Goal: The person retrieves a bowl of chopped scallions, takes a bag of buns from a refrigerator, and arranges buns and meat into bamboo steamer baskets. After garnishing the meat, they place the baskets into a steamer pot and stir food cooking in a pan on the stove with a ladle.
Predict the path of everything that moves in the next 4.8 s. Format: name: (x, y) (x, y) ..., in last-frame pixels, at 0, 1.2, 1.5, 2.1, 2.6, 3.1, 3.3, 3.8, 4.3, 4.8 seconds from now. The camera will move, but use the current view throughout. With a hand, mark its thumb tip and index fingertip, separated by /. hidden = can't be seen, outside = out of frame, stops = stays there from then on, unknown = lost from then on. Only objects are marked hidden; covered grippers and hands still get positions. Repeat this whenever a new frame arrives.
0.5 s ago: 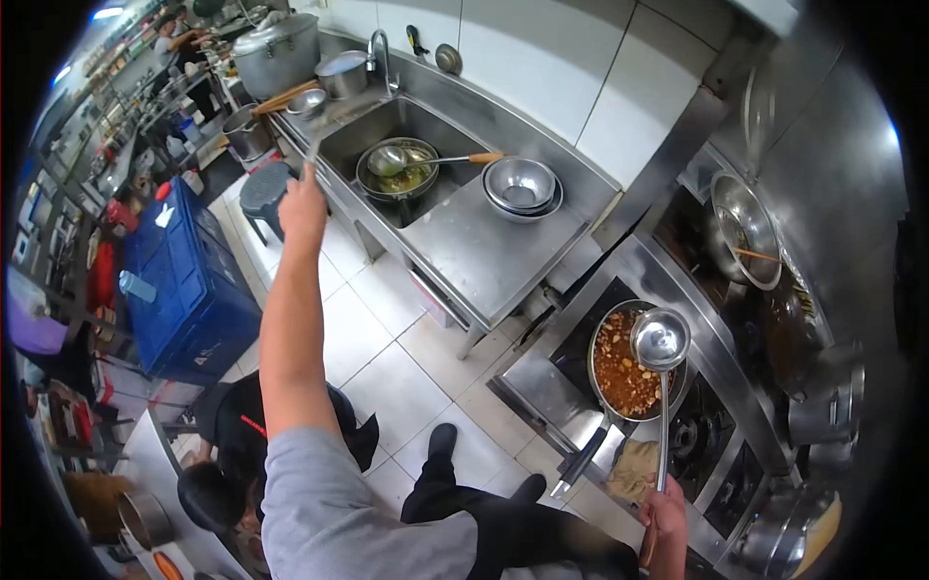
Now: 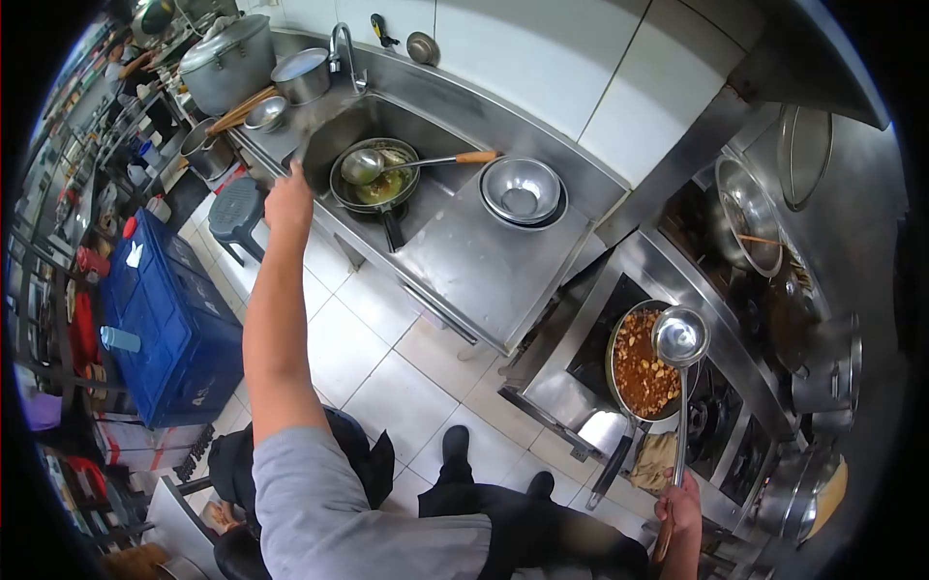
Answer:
steel ladle with wooden grip: (682, 384) (451, 189) (451, 195) (470, 160) (469, 165) (480, 156) (489, 148) (510, 171) (508, 217) (508, 225)
round fine-mesh strainer: (316, 145) (404, 109) (388, 106) (407, 114) (404, 114) (399, 107) (411, 108) (393, 116) (419, 126) (423, 123)
left hand: (294, 176)/(291, 156) (375, 275)/(367, 239) (369, 266)/(362, 228) (383, 265)/(377, 229) (383, 272)/(375, 234) (383, 274)/(376, 234) (388, 272)/(381, 233) (358, 258)/(354, 222) (379, 275)/(372, 238) (384, 276)/(383, 243)
right hand: (667, 490)/(668, 473) (517, 308)/(520, 284) (522, 301)/(524, 269) (519, 273)/(524, 250) (530, 274)/(529, 250) (541, 268)/(543, 239) (545, 263)/(547, 240) (561, 302)/(565, 280) (519, 328)/(522, 319) (516, 336)/(518, 321)

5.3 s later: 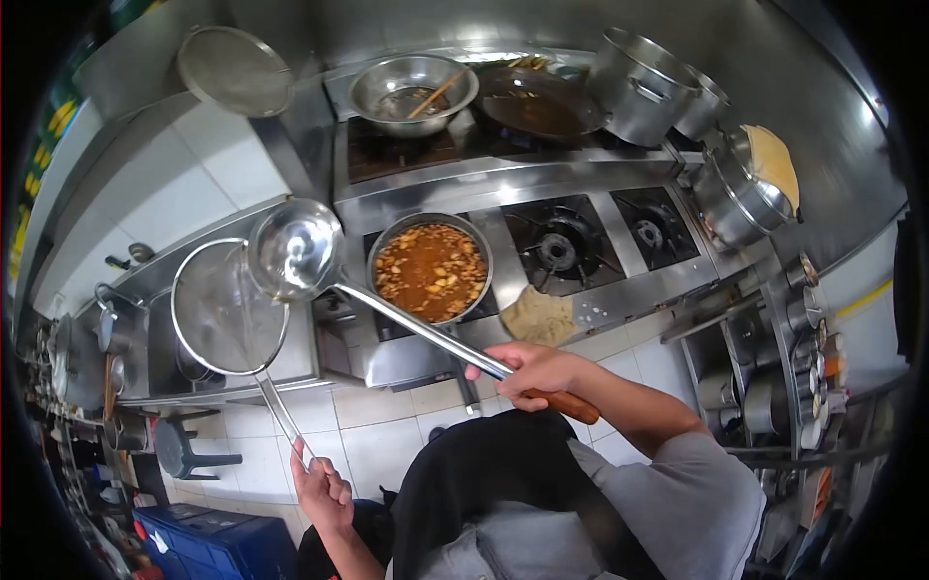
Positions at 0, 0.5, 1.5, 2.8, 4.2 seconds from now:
steel ladle with wooden grip: (370, 300) (608, 215) (484, 287) hidden hidden
round fine-mesh strainer: (229, 309) (533, 194) (476, 327) hidden hidden
left hand: (313, 461)/(296, 439) (564, 341)/(547, 321) (505, 341)/(528, 331) (642, 573)/(634, 567) unknown
right hand: (503, 396)/(469, 380) (661, 311)/(638, 293) (557, 296)/(541, 296) outside outside

